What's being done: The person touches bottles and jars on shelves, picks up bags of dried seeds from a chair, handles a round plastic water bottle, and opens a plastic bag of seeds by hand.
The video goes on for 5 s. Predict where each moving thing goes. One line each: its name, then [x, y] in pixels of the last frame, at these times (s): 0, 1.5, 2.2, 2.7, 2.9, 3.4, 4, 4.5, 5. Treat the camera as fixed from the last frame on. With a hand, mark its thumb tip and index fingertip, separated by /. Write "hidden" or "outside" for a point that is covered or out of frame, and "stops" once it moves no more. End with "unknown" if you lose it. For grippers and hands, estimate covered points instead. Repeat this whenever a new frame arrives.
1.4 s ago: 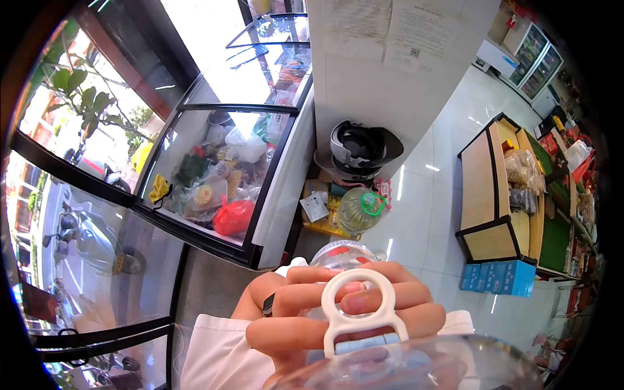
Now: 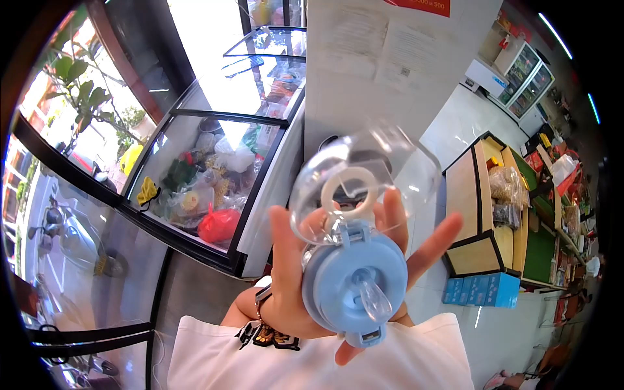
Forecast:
clear water bottle with blue lid: [355, 278] [351, 274] [349, 234] [252, 201] [226, 203] [207, 214] [211, 217] hidden hidden
left hand: [253, 239]/[391, 214] [382, 328]/[385, 254] [362, 263]/[349, 208] [263, 202]/[239, 180] [234, 202]/[212, 185] [211, 211]/[190, 207] [287, 253]/[277, 249] [371, 297]/[366, 295] [405, 308]/[400, 305]
right hand: [348, 351]/[452, 221] [341, 308]/[378, 310] [350, 278]/[366, 251] [318, 233]/[318, 229] [325, 268]/[329, 265] [367, 309]/[367, 311] [375, 335]/[373, 336] [375, 378]/[370, 377] [356, 383]/[352, 382]

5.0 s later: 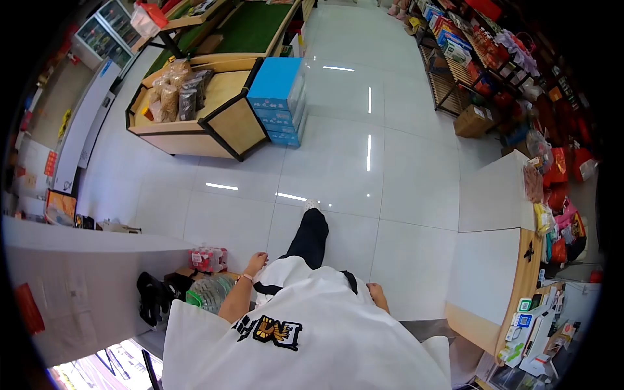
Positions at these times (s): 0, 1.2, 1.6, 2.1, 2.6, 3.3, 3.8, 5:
left hand: [266, 253]/[267, 254] [289, 154]/[289, 159] [299, 109]/[298, 114] [302, 103]/[300, 106] [298, 72]/[296, 73] [299, 68]/[296, 73] [308, 53]/[308, 55] [317, 18]/[318, 21]
right hand: [366, 283]/[367, 284] [381, 218]/[383, 224] [390, 113]/[389, 116] [390, 142]/[390, 146] [380, 86]/[380, 91] [378, 80]/[379, 84] [374, 50]/[373, 54] [376, 23]/[377, 27]

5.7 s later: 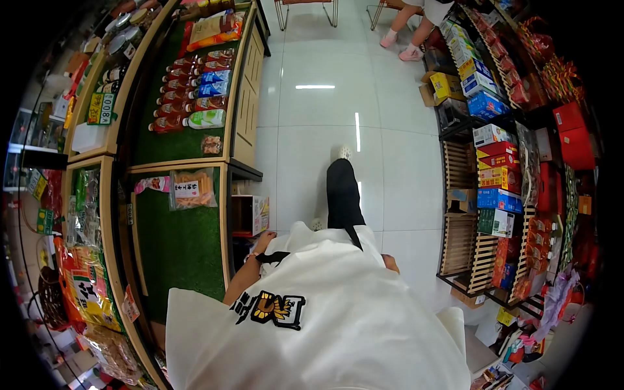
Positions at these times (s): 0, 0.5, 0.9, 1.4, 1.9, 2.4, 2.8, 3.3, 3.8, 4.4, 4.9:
left hand: [276, 233]/[276, 235] [289, 176]/[288, 178] [305, 113]/[305, 116] [293, 115]/[291, 118] [294, 35]/[295, 39] [288, 46]/[287, 52] [287, 40]/[286, 45] outside/[291, 0] [281, 6]/[281, 8] outside outside
right hand: [377, 256]/[376, 257] [386, 152]/[386, 155] [392, 128]/[391, 131] [388, 105]/[388, 111] [368, 41]/[368, 45] [369, 58]/[368, 60] [358, 35]/[358, 37] [339, 0]/[341, 4] outside/[337, 1] outside outside

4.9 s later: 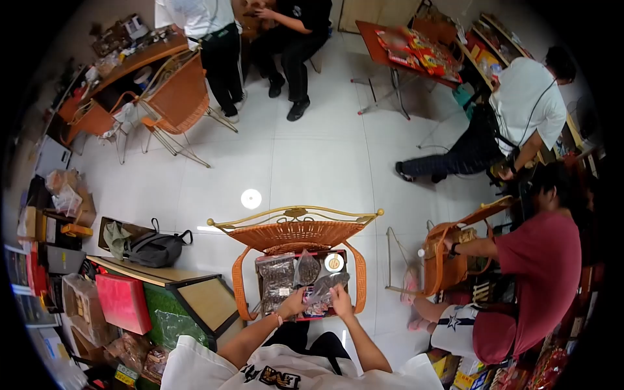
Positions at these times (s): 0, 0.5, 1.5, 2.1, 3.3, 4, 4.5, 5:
clear zip bag of dark seeds: [326, 289] [324, 332] outside hidden hidden hidden hidden hidden
left hand: [308, 307]/[306, 290] [323, 338]/[297, 314] outside outside unknown
right hand: [332, 289]/[335, 291] [329, 351]/[336, 350] outside outside unknown

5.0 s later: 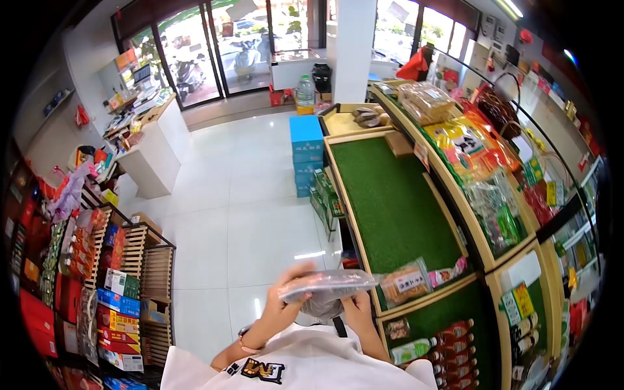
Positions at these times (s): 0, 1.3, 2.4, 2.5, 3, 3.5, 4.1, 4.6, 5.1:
clear zip bag of dark seeds: [327, 292] [243, 177] [256, 112] [256, 107] [252, 91] [271, 86] [282, 72] [318, 68] [322, 77]
left hand: [310, 289]/[312, 274] [219, 150]/[223, 155] [238, 94]/[240, 92] [238, 90]/[240, 88] [238, 76]/[238, 75] [260, 69]/[260, 70] [282, 55]/[282, 57] [313, 54]/[313, 55] [327, 63]/[327, 65]
right hand: [339, 293]/[337, 287] [245, 152]/[243, 157] [258, 98]/[259, 99] [258, 92]/[258, 94] [254, 76]/[252, 79] [275, 73]/[273, 76] [289, 63]/[289, 64] [315, 58]/[316, 59] [323, 64]/[324, 66]

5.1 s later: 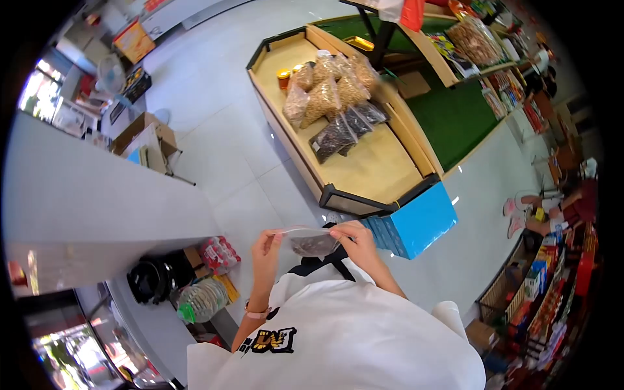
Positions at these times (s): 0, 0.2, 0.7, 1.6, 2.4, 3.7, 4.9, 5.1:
clear zip bag of dark seeds: [312, 241] [334, 211] [390, 158] [395, 129] stops
left hand: [280, 234]/[283, 234] [312, 203]/[312, 203] [377, 141]/[377, 138] [319, 168]/[322, 160] [323, 244]/[324, 245] [397, 270]/[394, 269] [481, 220]/[478, 221] [476, 218]/[473, 219]
right hand: [336, 234]/[334, 231] [364, 215]/[364, 214] [407, 163]/[408, 166] [402, 205]/[407, 197] [356, 284]/[355, 284] [411, 335]/[408, 334] [490, 276]/[486, 277] [496, 262]/[493, 262]

